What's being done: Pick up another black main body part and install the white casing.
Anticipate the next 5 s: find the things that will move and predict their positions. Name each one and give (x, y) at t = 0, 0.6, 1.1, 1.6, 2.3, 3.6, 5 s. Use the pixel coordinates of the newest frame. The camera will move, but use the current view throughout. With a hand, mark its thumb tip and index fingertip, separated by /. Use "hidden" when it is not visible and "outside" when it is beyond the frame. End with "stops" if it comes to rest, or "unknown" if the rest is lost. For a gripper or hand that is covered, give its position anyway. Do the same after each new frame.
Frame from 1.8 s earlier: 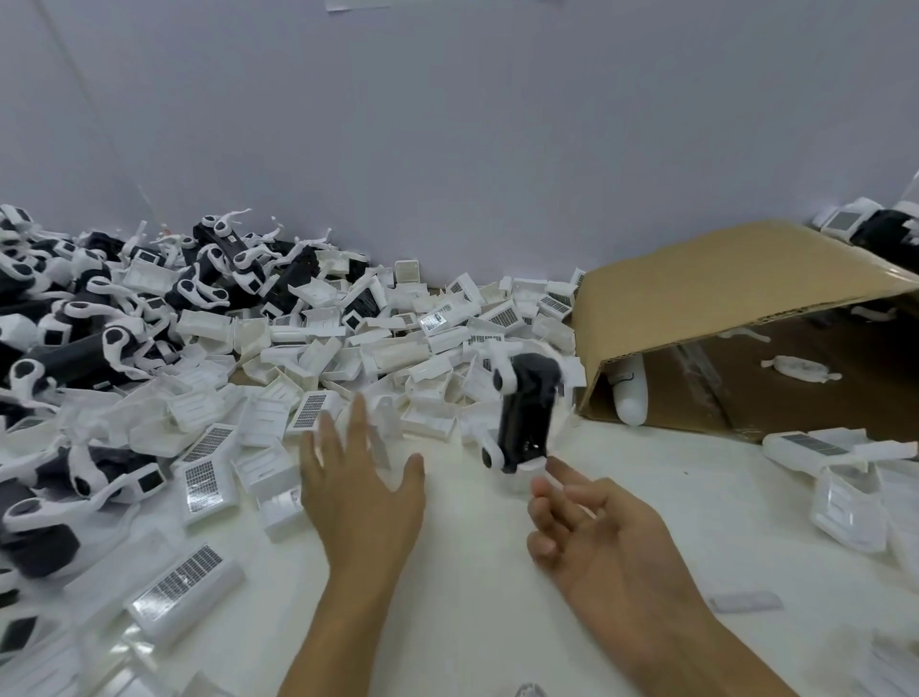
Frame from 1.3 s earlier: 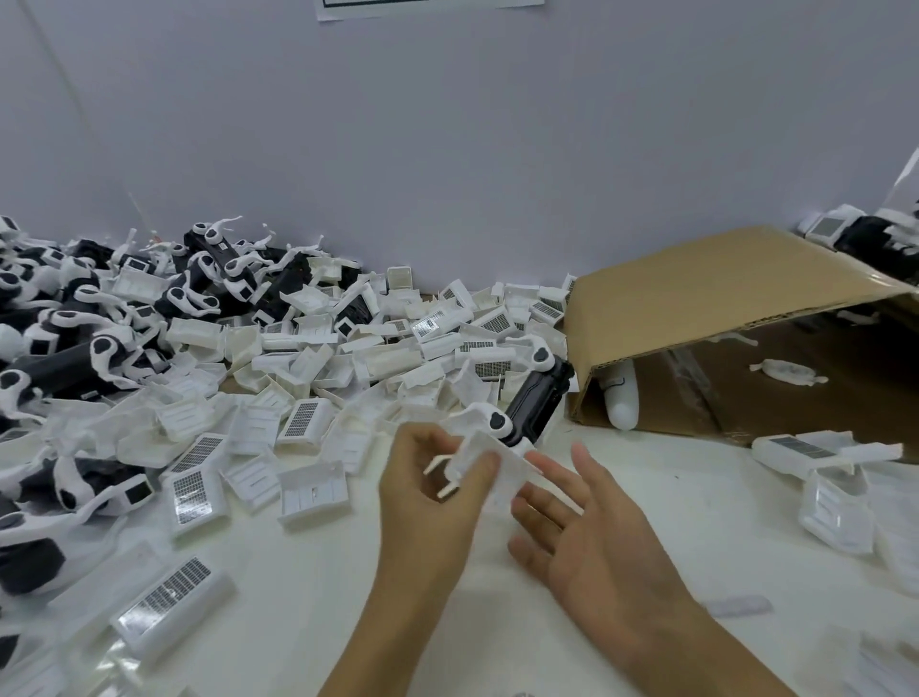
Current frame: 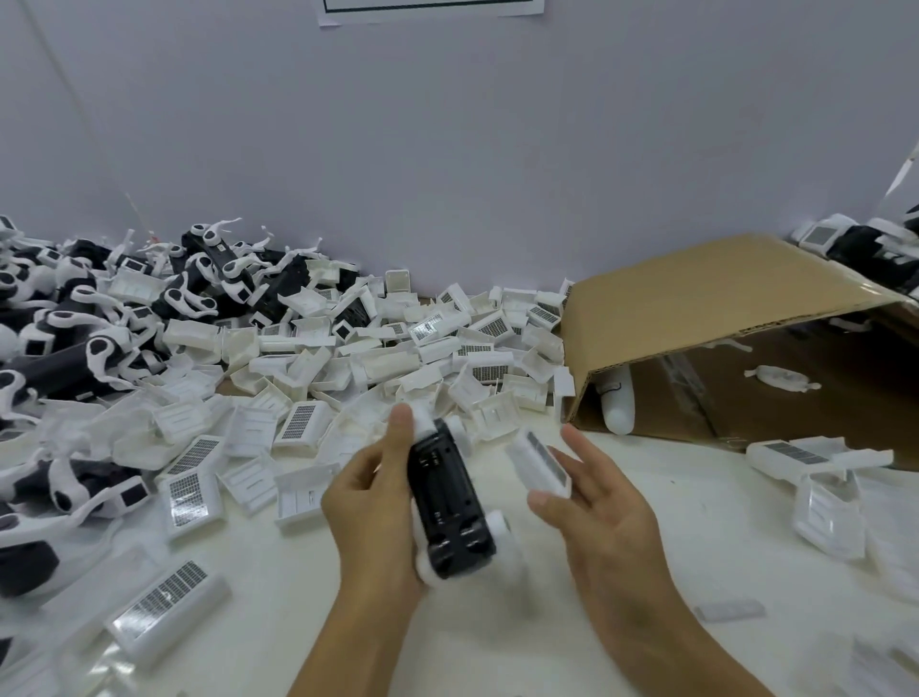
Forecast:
black robot dog body with white legs: (448, 500) (499, 489) (480, 446) (534, 461) (547, 479) (645, 458) outside
white casing with grille sticker: (538, 467) (564, 467) (536, 487) (543, 467) (547, 479) (669, 449) outside
left hand: (410, 409)/(426, 443) (486, 449)/(484, 405) (470, 456)/(442, 385) (517, 468)/(518, 411) (550, 472)/(515, 411) (457, 441)/(488, 463) (502, 468)/(524, 478)
right hand: (522, 504)/(556, 425) (525, 486)/(568, 418) (529, 495)/(529, 439) (509, 518)/(560, 424) (564, 469)/(531, 467) (628, 451)/(580, 441) outside

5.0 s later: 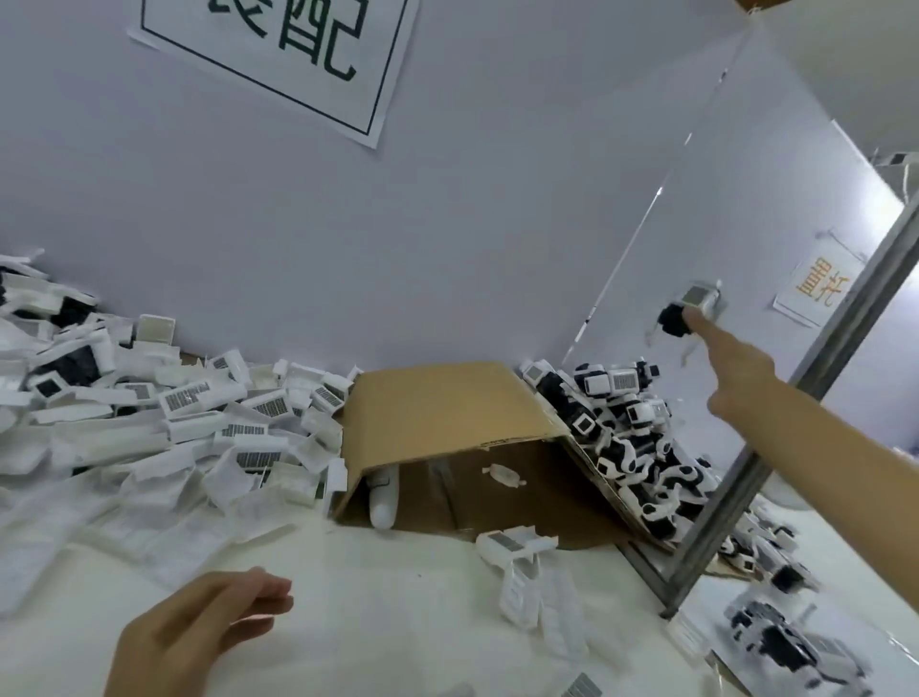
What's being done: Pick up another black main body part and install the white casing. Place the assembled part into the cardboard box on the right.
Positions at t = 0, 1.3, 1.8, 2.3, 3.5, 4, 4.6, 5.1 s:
black robot dog body with white legs: outside outside outside (265, 560) (236, 559) (249, 564) (172, 548) (187, 549)
left hand: (253, 581)/(278, 592) outside outside (300, 521)/(204, 523) (261, 551)/(250, 517) (222, 573)/(242, 515) (194, 529)/(137, 535) (161, 526)/(199, 503)
right hand: (676, 309)/(694, 335) (263, 562)/(256, 577) (262, 564)/(260, 576) (231, 602)/(279, 516) (187, 629)/(224, 550) (209, 597)/(254, 524) (328, 522)/(284, 514) (179, 629)/(183, 592)

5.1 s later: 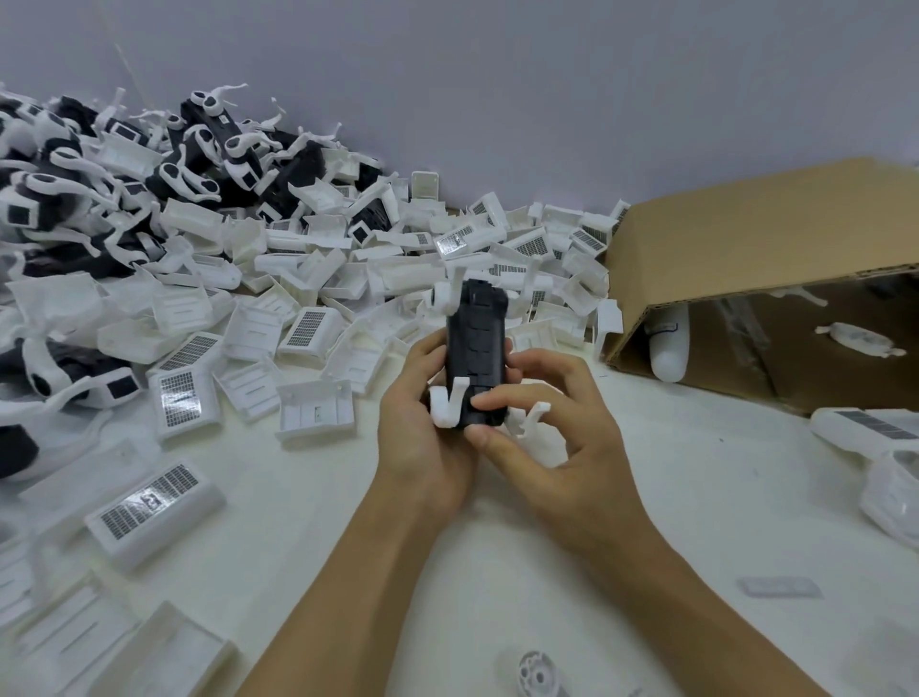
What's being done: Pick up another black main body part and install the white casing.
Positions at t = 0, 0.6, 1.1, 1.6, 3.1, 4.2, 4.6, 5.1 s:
black robot dog body with white legs: (477, 352) (478, 353) (472, 342) (551, 338) (538, 365) (491, 364) (507, 356) (657, 350)
white casing with grille sticker: (316, 408) (316, 408) (316, 408) hidden (523, 370) (456, 363) (499, 357) (664, 342)
left hand: (450, 341)/(478, 327) (448, 347)/(474, 327) (467, 334)/(465, 325) (407, 416)/(371, 368) (517, 342)/(513, 293) (466, 365)/(510, 355) (496, 356)/(484, 345) (451, 353)/(490, 363)
right hand: (475, 431)/(475, 400) (466, 432)/(478, 392) (516, 397)/(504, 364) (547, 374)/(553, 332) (541, 372)/(514, 363) (584, 352)/(525, 348) (576, 364)/(534, 345) (652, 348)/(620, 330)

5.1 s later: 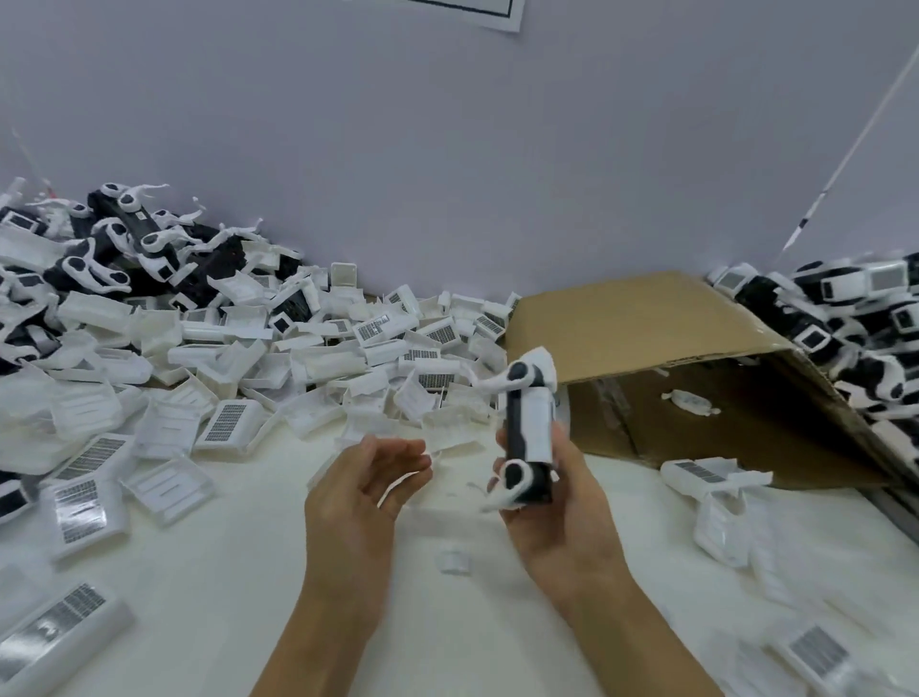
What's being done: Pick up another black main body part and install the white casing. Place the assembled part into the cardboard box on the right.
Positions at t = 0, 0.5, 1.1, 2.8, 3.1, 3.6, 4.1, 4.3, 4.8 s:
black robot dog body with white legs: (528, 435) (795, 351) hidden hidden hidden hidden hidden hidden hidden
white casing with grille sticker: (537, 425) (808, 317) hidden hidden hidden hidden hidden hidden hidden
black robot dog body with white legs: hidden hidden hidden hidden (411, 454) (398, 464) (388, 453) (424, 480) (427, 478)
left hand: (372, 442)/(406, 448) (411, 460)/(436, 463) (427, 470)/(445, 471) unknown
right hand: (530, 430)/(509, 413) (777, 334)/(832, 365) (478, 464)/(472, 482) unknown

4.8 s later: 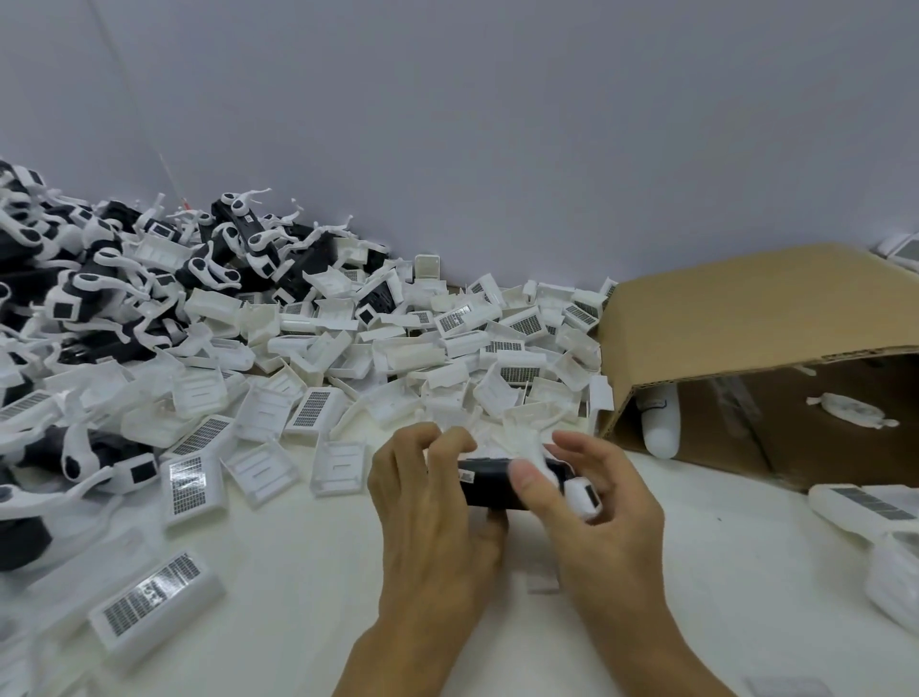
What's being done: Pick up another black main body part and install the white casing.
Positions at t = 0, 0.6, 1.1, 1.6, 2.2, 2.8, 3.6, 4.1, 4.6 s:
black robot dog body with white legs: (505, 483) (443, 421) (473, 431) (475, 433) (491, 482) (492, 496) (531, 434) (503, 451) (495, 465)
white casing with grille sticker: (339, 467) (339, 467) (339, 467) (339, 467) (339, 467) (383, 446) (453, 422) (474, 435) (469, 456)
left hand: (492, 512)/(470, 441) (419, 421)/(484, 415) (452, 438)/(511, 435) (455, 434)/(518, 442) (455, 425)/(480, 442) (402, 459)/(377, 406) (433, 423)/(428, 405) (489, 433)/(474, 446) (502, 436)/(504, 416)
right hand: (520, 474)/(550, 432) (455, 537)/(477, 440) (467, 514)/(480, 489) (471, 514)/(488, 491) (489, 474)/(495, 451) (484, 508)/(498, 453) (568, 446)/(527, 413) (521, 455)/(502, 404) (512, 465)/(485, 428)

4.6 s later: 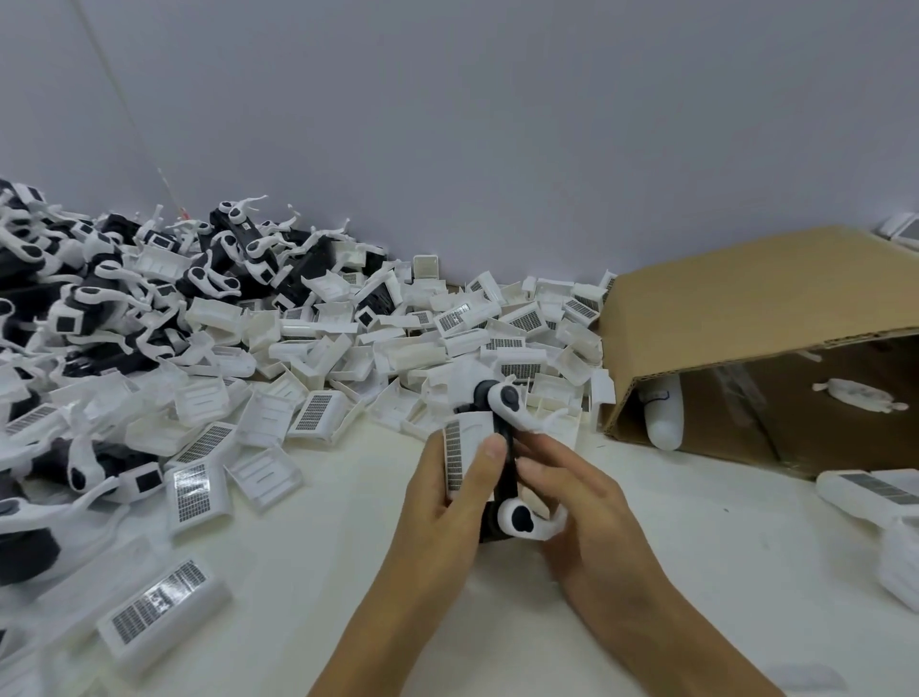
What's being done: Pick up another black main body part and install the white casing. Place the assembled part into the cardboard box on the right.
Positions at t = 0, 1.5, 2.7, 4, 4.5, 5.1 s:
black robot dog body with white legs: (495, 463) (616, 439) (706, 464) hidden hidden hidden
white casing with grille sticker: (467, 454) (649, 434) (720, 450) hidden hidden hidden
left hand: (500, 433)/(503, 413) (402, 424)/(481, 445) (442, 454)/(468, 463) (456, 425)/(454, 453) unknown
right hand: (512, 462)/(484, 425) (608, 473)/(576, 421) (735, 458)/(706, 474) (530, 455)/(526, 469) unknown

